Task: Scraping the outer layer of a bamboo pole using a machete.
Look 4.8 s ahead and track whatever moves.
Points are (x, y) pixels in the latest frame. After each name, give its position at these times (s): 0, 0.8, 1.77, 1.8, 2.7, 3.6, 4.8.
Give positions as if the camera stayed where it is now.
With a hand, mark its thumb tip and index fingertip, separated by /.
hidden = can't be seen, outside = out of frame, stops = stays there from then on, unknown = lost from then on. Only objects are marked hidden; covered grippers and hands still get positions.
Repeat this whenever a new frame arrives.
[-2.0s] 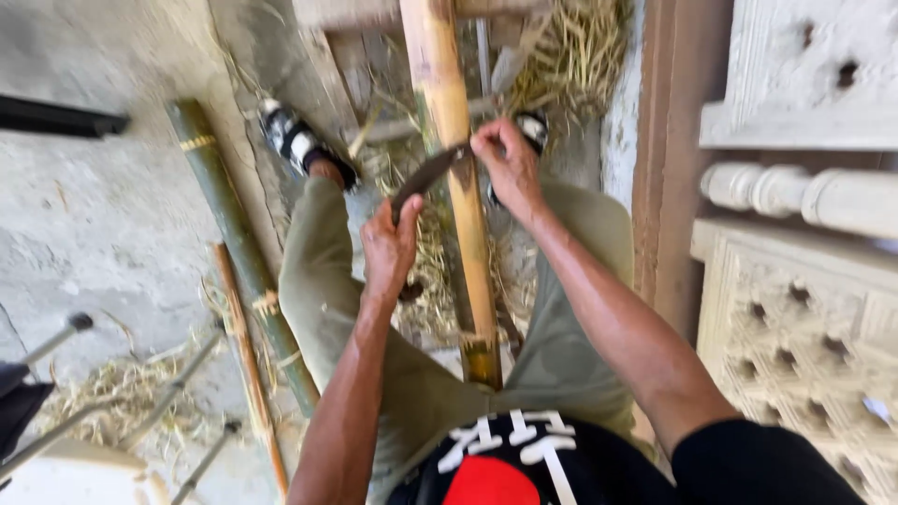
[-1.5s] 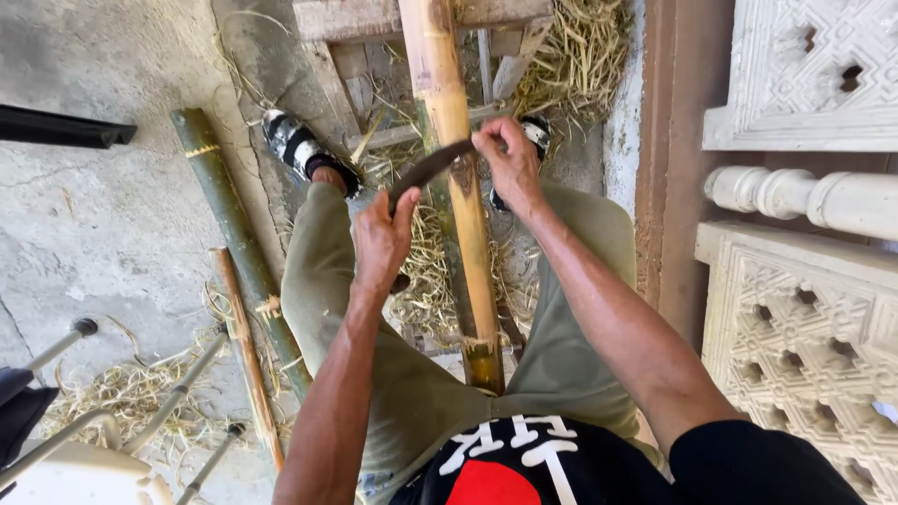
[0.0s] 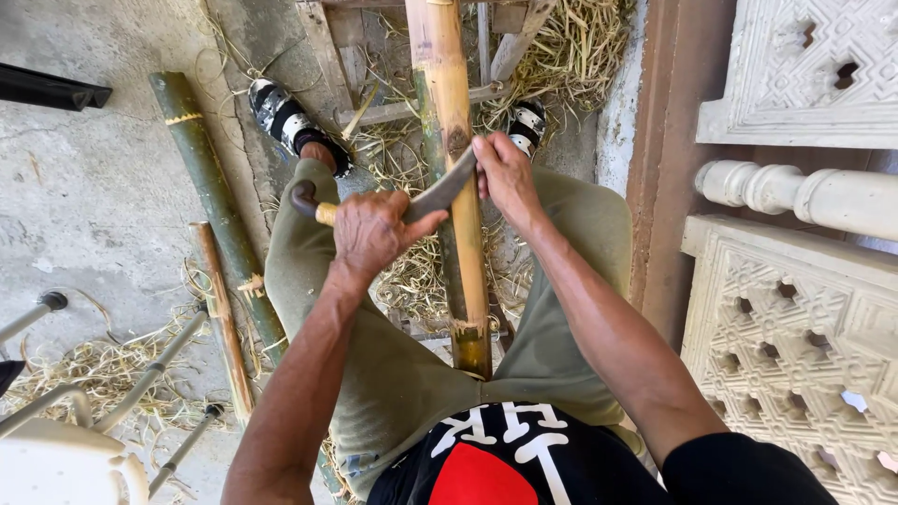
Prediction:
curved machete with wooden handle: (410, 210) (404, 193) (403, 184) (401, 186) (404, 170) (403, 174) (322, 106)
left hand: (443, 221)/(397, 224) (434, 211)/(385, 212) (436, 204)/(386, 198) (436, 202)/(385, 198) (432, 200)/(387, 191) (438, 194)/(385, 185) (310, 93)/(346, 138)
right hand: (478, 144)/(478, 163) (479, 142)/(479, 161) (486, 145)/(482, 164) (485, 145)/(483, 165) (482, 144)/(481, 164) (488, 141)/(484, 163) (453, 178)/(483, 149)

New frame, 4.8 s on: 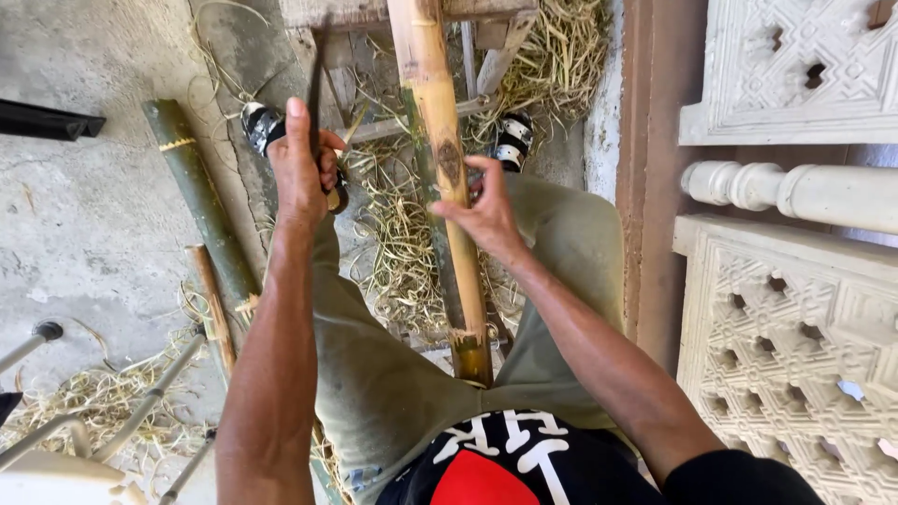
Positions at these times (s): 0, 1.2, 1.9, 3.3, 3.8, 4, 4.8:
curved machete with wooden handle: (316, 123) (377, 216) (371, 239) (370, 206) (366, 200) (365, 203) (370, 196)
left hand: (304, 111)/(340, 153) (392, 209)/(391, 216) (388, 237)/(391, 250) (384, 204)/(374, 215) (381, 206)/(370, 220) (380, 204)/(371, 220) (382, 208)/(364, 227)
right hand: (445, 188)/(473, 160) (354, 185)/(383, 195) (352, 204)/(379, 217) (363, 160)/(385, 184) (360, 152)/(383, 178) (359, 157)/(377, 182) (375, 137)/(392, 165)

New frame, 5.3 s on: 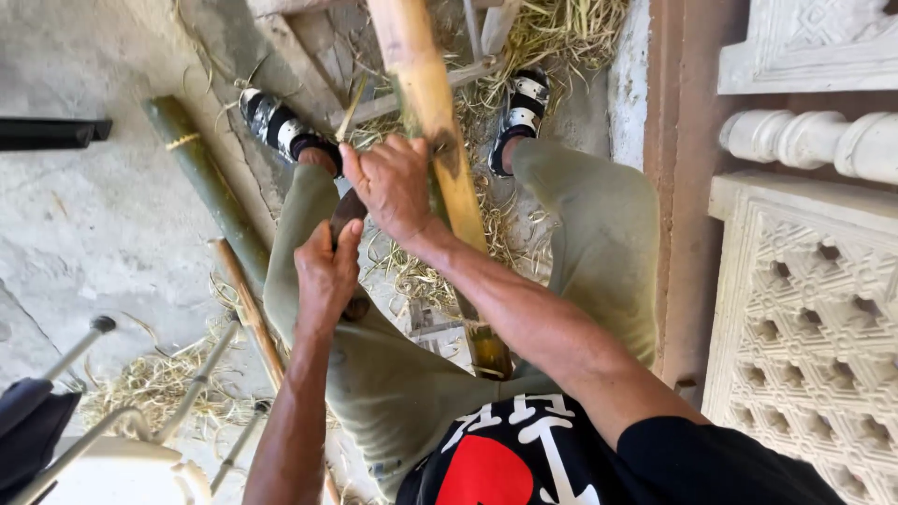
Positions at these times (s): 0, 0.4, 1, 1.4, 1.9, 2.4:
curved machete with wooden handle: (347, 215) (348, 205) (345, 205) (353, 220) (354, 230) (403, 272)
left hand: (357, 235)/(344, 259) (360, 215)/(342, 239) (355, 211)/(341, 237) (367, 227)/(357, 245) (371, 240)/(366, 246) (405, 279)/(405, 257)
right hand: (341, 152)/(366, 184) (341, 147)/(366, 173) (340, 146)/(363, 170) (339, 167)/(365, 187) (345, 179)/(370, 196) (468, 241)/(480, 224)

